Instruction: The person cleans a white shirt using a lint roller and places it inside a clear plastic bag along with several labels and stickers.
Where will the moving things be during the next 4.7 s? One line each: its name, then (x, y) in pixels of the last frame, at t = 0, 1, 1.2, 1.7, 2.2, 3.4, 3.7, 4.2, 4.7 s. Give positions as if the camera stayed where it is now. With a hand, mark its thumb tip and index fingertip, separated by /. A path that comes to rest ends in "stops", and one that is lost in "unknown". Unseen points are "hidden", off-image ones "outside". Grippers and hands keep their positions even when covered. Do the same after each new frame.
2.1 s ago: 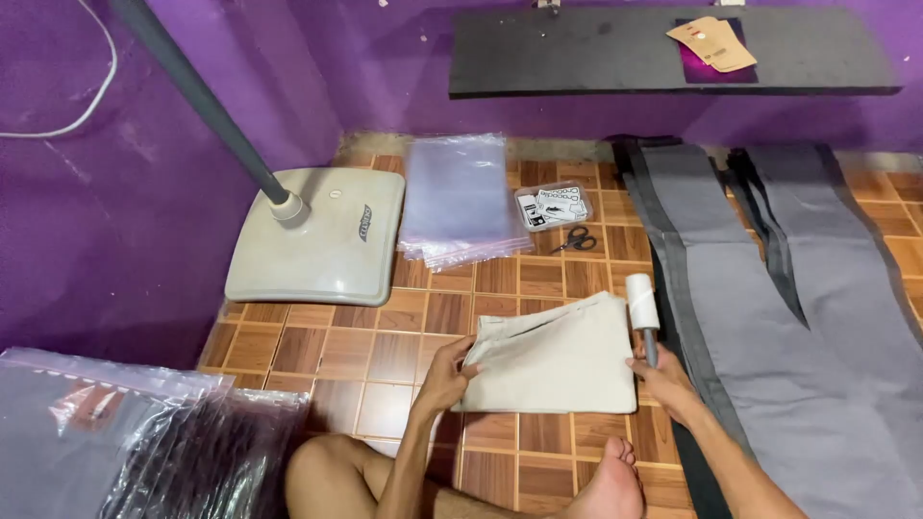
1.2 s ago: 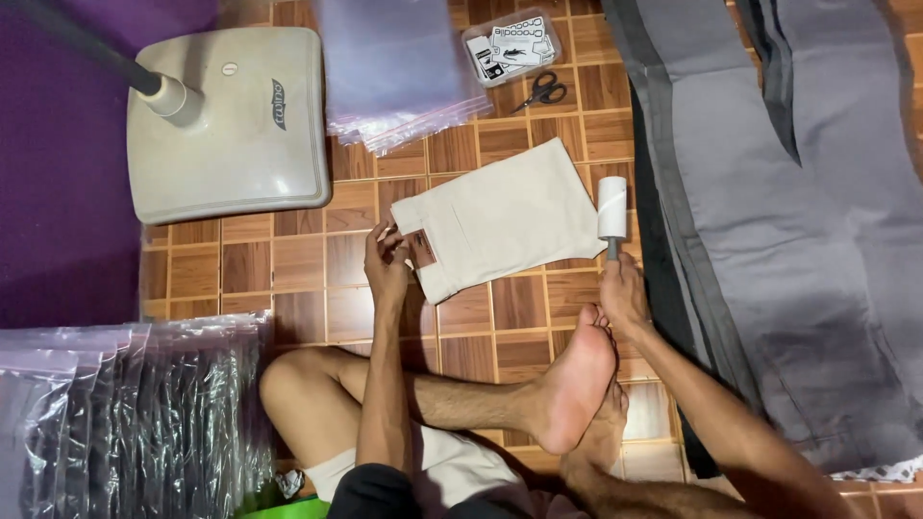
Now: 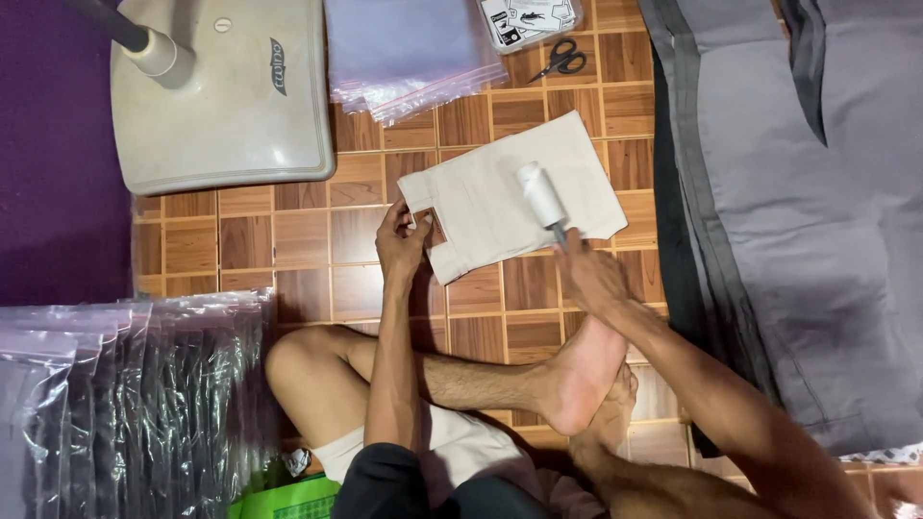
lint roller: (547, 206) (563, 250) (552, 278) (533, 260) (535, 222) (445, 220) (490, 183) (589, 156) (579, 237)
left hand: (430, 219)/(410, 200) (428, 221)/(409, 203) (428, 221)/(408, 203) (433, 222)/(410, 205) (432, 226)/(414, 210) (372, 207)/(413, 205) (425, 216)/(416, 205) (424, 216)/(414, 206) (424, 224)/(416, 216)
right hand: (558, 251)/(573, 244) (593, 273)/(592, 266) (588, 281)/(581, 272) (569, 262)/(575, 245) (574, 227)/(578, 228) (478, 270)/(491, 266) (515, 244)/(516, 225) (587, 214)/(595, 206) (556, 298)/(574, 294)

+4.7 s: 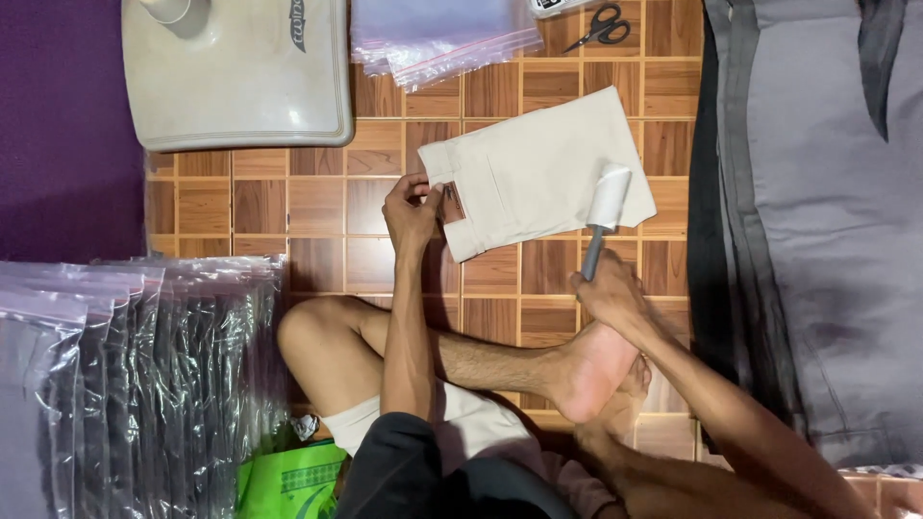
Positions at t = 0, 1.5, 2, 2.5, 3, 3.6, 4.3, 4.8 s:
lint roller: (604, 212) (478, 260) (482, 269) (523, 242) (617, 222) (581, 200) (498, 214) (569, 189)
right hand: (573, 276)/(592, 271) (536, 307)/(529, 287) (516, 329)/(529, 326) (559, 309)/(562, 278) (577, 276)/(589, 283) (569, 271)/(587, 252) (524, 284)/(532, 268) (563, 251)/(587, 244)

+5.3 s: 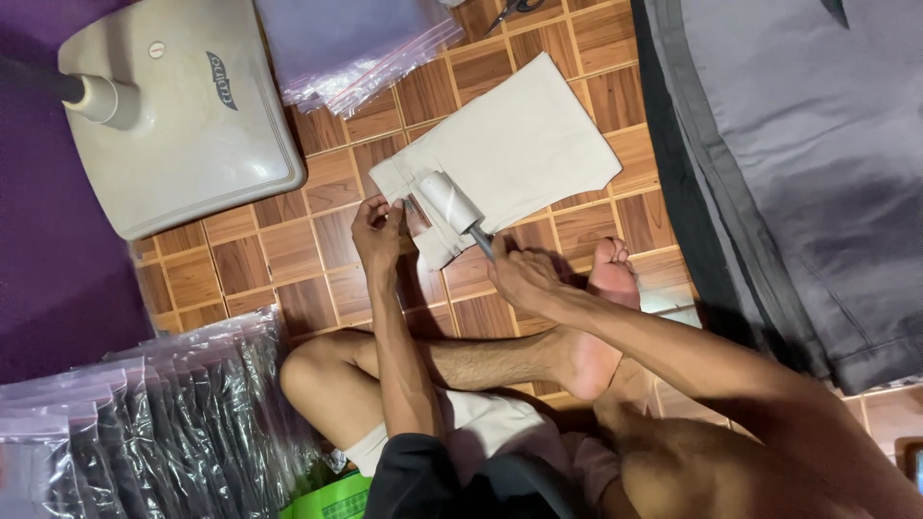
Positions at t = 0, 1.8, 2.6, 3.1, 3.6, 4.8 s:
folded white garment: (498, 157) (498, 159) (482, 147) (471, 141) (472, 134) (528, 137)
lint roller: (457, 211) (521, 170) outside outside outside outside
left hand: (399, 202)/(390, 198) (403, 203)/(392, 199) (455, 186)/(441, 183) (457, 187)/(448, 179) (386, 163)/(370, 164) (442, 210)/(440, 212)
right hand: (497, 267)/(510, 249) (556, 233)/(557, 221) outside outside outside (569, 164)/(597, 155)

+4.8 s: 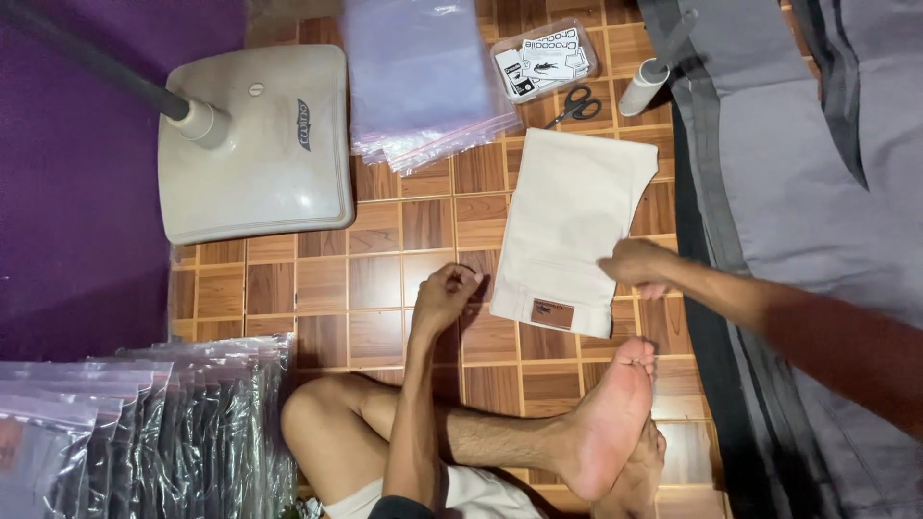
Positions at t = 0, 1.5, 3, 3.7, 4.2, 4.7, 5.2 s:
folded white garment: (573, 231) (595, 238) stops
clear plastic bag: hidden (419, 97) (433, 248) (388, 260) (367, 262) (373, 258) (376, 247)
left hand: (482, 283)/(478, 284) (500, 262)/(498, 256) (261, 290)/(283, 253) (484, 277)/(450, 254) (428, 252)/(435, 253) (435, 263)/(440, 251) (478, 260)/(462, 215)
right hand: (607, 262)/(632, 257) (466, 149)/(460, 132) (543, 240)/(523, 218) (478, 257)/(456, 251) (485, 257)/(466, 250) (507, 228)/(479, 211) (556, 87)/(556, 52)

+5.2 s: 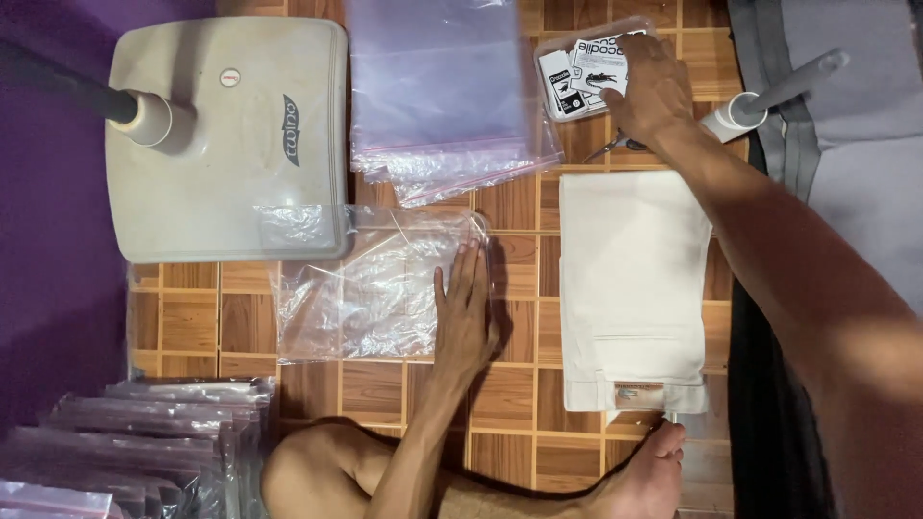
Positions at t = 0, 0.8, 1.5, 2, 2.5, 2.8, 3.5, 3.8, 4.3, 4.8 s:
clear plastic bag: (378, 283) (383, 278) (381, 281) (383, 287) (388, 271) (389, 273) (390, 282) (384, 286) (376, 285) (400, 293)
large white Crocodile label: (603, 69) (610, 74) (624, 275) (620, 281) (620, 281) (620, 281) (620, 281) (607, 290) (550, 387) (523, 414)
small black-and-white label: hidden hidden (572, 96) (572, 96) (568, 76) (571, 77) (644, 284) (626, 292) (584, 393) (539, 417)
left hand: (498, 301)/(484, 253) (489, 303)/(469, 247) (479, 309)/(490, 258) (485, 319)/(484, 251) (479, 309)/(491, 239) (471, 313)/(487, 239) (475, 312)/(482, 249) (477, 311)/(491, 263) (476, 307)/(486, 272) (499, 318)/(506, 289)
right hand: (614, 94)/(621, 48) (619, 89)/(619, 70) (630, 277)/(621, 262) (606, 149)/(609, 148) (569, 88)/(590, 101) (582, 84)/(586, 95) (643, 278)/(628, 253) (630, 299)/(626, 270) (574, 403)/(572, 386) (551, 300)/(544, 303)

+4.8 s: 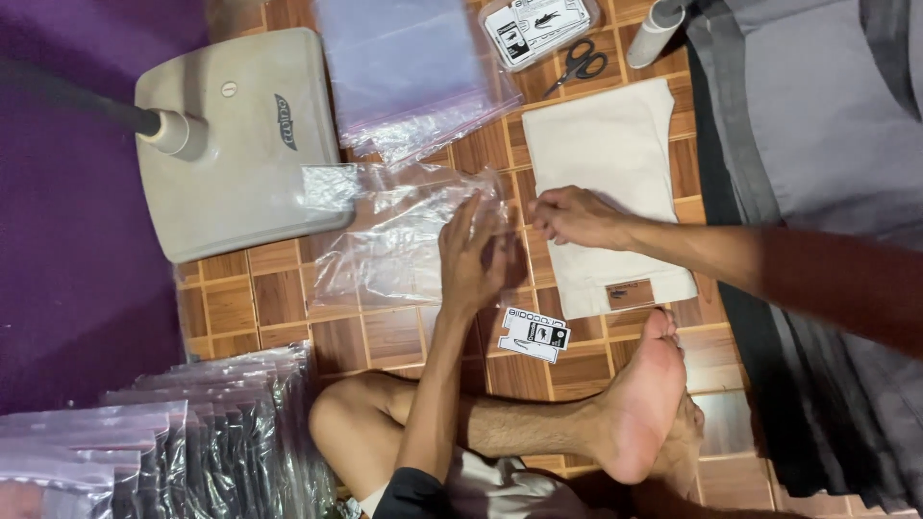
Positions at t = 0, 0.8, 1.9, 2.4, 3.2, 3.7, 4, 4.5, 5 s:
folded white garment: (607, 198) (607, 198) (607, 198) (607, 198) (614, 192) (600, 188) (583, 197) (589, 195) (623, 164)
clear plastic bag: (404, 235) (406, 237) (373, 222) (402, 227) (417, 222) (416, 222) (411, 224) (413, 223) (403, 223)
left hand: (498, 244)/(498, 214) (312, 253)/(314, 254) (442, 226)/(454, 221) (417, 223)/(439, 221) (476, 224)/(490, 212) (477, 222)/(490, 210) (475, 223)/(492, 214) (468, 227)/(485, 215) (470, 235)/(469, 193)
right hand: (538, 211)/(536, 221) (492, 170)/(489, 171) (512, 208)/(511, 197) (541, 259)/(507, 244) (634, 191)/(674, 174) (579, 195)/(624, 150) (525, 241)/(579, 161) (555, 235)/(589, 157) (621, 200)/(604, 135)

